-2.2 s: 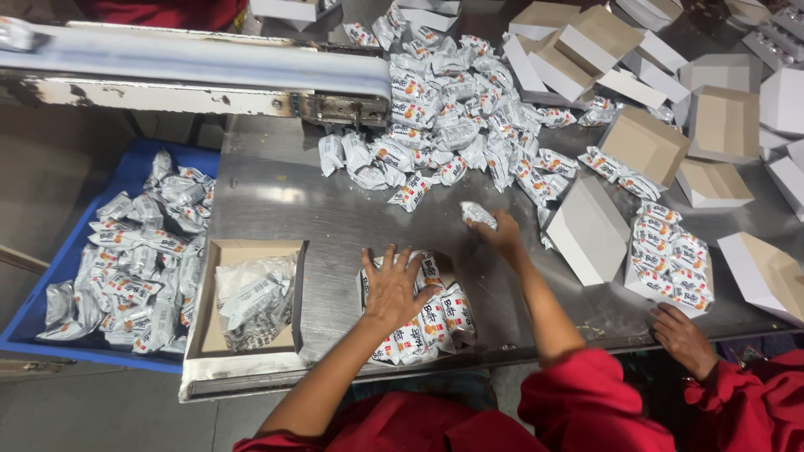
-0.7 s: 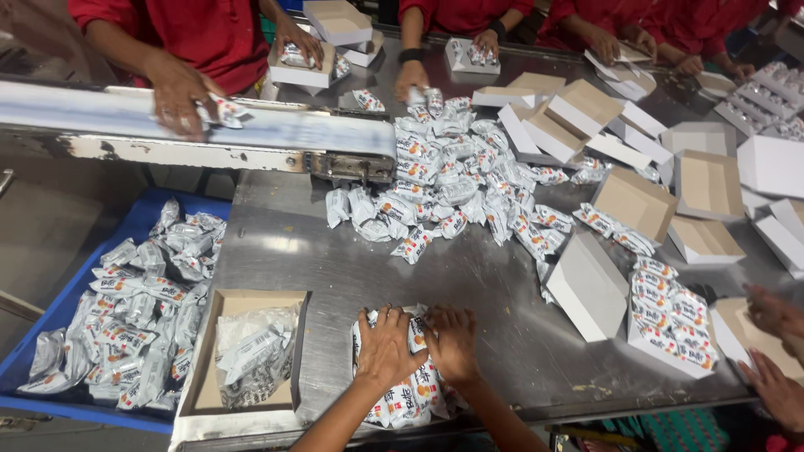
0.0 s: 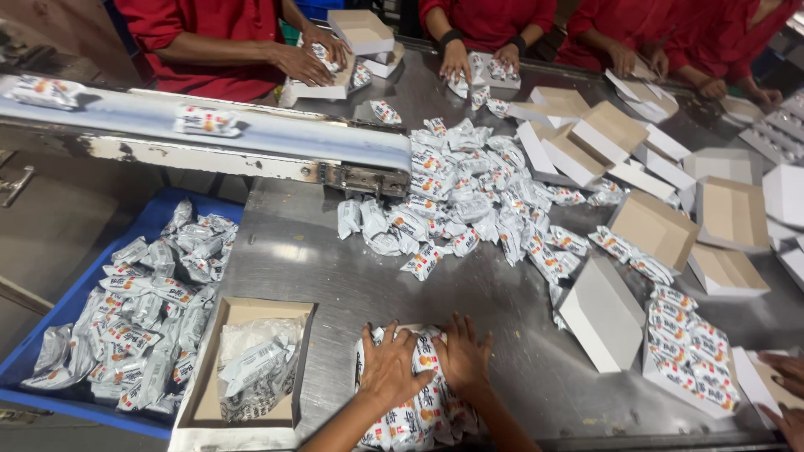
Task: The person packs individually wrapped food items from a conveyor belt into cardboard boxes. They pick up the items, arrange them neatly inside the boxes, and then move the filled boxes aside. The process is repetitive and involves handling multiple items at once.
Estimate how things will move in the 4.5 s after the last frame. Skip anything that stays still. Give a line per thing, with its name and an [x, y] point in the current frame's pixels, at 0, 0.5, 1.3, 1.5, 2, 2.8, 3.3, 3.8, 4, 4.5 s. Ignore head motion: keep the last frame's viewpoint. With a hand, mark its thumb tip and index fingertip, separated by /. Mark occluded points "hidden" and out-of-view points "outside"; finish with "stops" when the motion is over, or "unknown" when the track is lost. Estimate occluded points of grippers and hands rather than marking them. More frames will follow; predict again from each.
white cardboard box filled with packets: [415, 389] [411, 379] [583, 352] [702, 343] [726, 361] [726, 361] [726, 361] hidden hidden hidden
white cardboard box with grey interior: [603, 314] [603, 314] [603, 314] [603, 314] [598, 316] [401, 364] [420, 373] stops
heap of white snack packets: [462, 192] [462, 192] [462, 192] [462, 192] [462, 192] [462, 192] [462, 192] [459, 188] [477, 195] [506, 197]
left hand: [431, 376]/[411, 335] [403, 339]/[383, 304] [403, 342]/[401, 322] [402, 351]/[394, 331] [413, 367]/[406, 349] [369, 342]/[356, 322] [331, 223]/[313, 215] [365, 187]/[360, 187] [403, 196]/[398, 209] [358, 209]/[340, 210]
right hand: [436, 341]/[446, 324] [453, 353]/[462, 343] [635, 408]/[628, 382] [733, 383]/[726, 375] [595, 350]/[645, 348] [452, 354]/[456, 337] [466, 292]/[470, 279] [463, 286]/[463, 281] [468, 284]/[468, 281] [494, 282]/[491, 277]

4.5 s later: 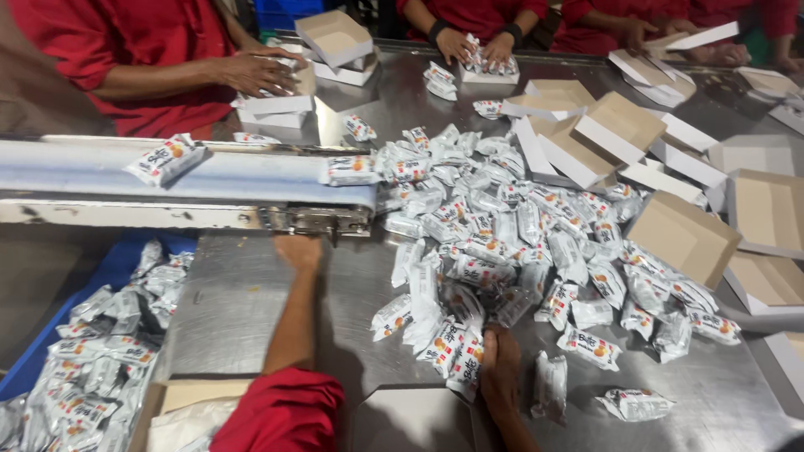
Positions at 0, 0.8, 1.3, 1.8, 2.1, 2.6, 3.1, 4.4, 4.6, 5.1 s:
white cardboard box with grey interior: [412, 423] [412, 423] [412, 423] [412, 423] [412, 423] [412, 423] outside outside stops
heap of white snack packets: [502, 232] [516, 237] [506, 250] stops
white snack packet: [392, 316] [392, 316] [370, 383] [357, 387] [384, 446] outside outside outside outside outside
pair of white snack packets: [455, 353] [456, 360] [455, 364] [471, 369] [507, 389] [517, 387] [517, 387] outside outside outside
white snack packet: [549, 385] [549, 385] [549, 385] [549, 385] [549, 385] [549, 385] [549, 385] [549, 385] [549, 385] [552, 427]
left hand: [337, 249]/[317, 251] [413, 243]/[409, 231] [351, 366]/[371, 341] [358, 401]/[351, 358] [406, 445]/[373, 395] outside outside outside outside outside
right hand: [493, 338]/[490, 330] [488, 334]/[488, 335] [492, 347]/[499, 337] [460, 378]/[459, 369] [520, 384]/[525, 373] [451, 408]/[459, 376] outside/[420, 447] outside outside/[449, 438] [542, 441]/[560, 407]

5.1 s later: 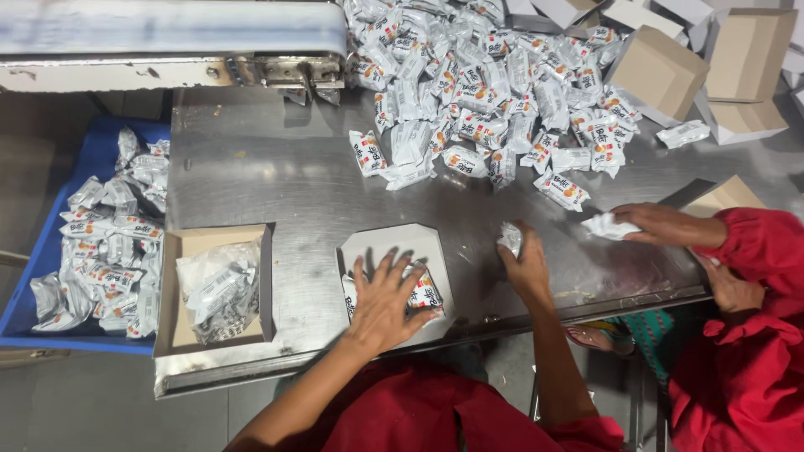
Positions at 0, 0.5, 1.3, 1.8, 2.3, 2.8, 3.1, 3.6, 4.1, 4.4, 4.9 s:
white snack packet: [354, 296] [342, 299] [336, 314] [336, 314] [336, 314] hidden hidden hidden hidden hidden hidden
pair of white snack packets: [408, 290] [390, 302] [382, 311] stops
white snack packet: [510, 239] [423, 281] [420, 296] [420, 296] [420, 296] [420, 296] [420, 296] [420, 296] [420, 296] [420, 296] hidden
white snack packet: [367, 153] [367, 153] [367, 153] [358, 141] [335, 193] [342, 255] [331, 259] [329, 263] [339, 262] [338, 258] hidden
white snack packet: hidden hidden hidden [424, 149] [424, 203] [373, 248] [371, 250] [367, 256] [371, 262] [367, 257] [356, 258]
white snack packet: hidden hidden hidden hidden hidden [491, 243] [491, 243] [491, 243] [491, 243] [481, 243] [391, 244]
left hand: [434, 315]/[419, 266] [418, 319]/[393, 269] [392, 263]/[373, 225] [382, 156]/[367, 147] [357, 216]/[320, 172] [348, 267]/[338, 250] [354, 272]/[346, 242] [356, 283]/[341, 246] [377, 275]/[366, 241] [380, 272]/[362, 242] [378, 274]/[360, 235]
right hand: [501, 247]/[517, 221] [422, 285]/[423, 252] [414, 251]/[422, 217] [414, 167]/[429, 154] [434, 212]/[433, 193] [382, 249]/[376, 234] [374, 254]/[378, 228] [362, 259]/[367, 234] [408, 241]/[408, 210] [478, 252]/[487, 223] [391, 251]/[404, 237]

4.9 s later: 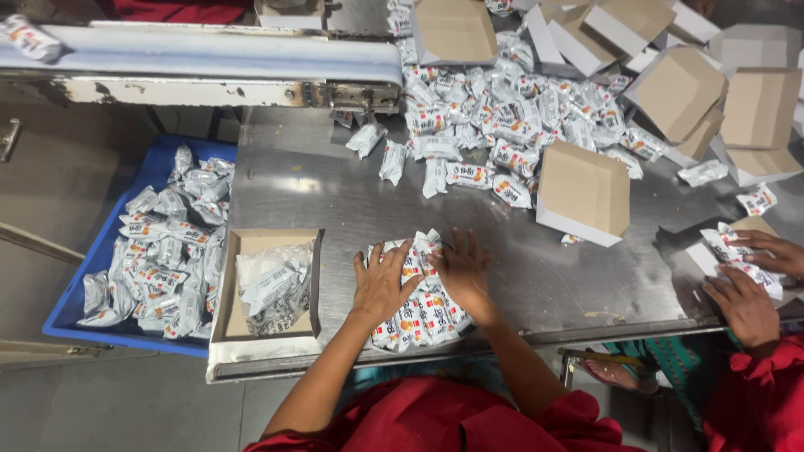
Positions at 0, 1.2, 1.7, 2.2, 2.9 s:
right hand: [431, 259]/[441, 248] [436, 256]/[450, 232] [430, 256]/[447, 236] [425, 261]/[441, 234] [421, 255]/[430, 221]

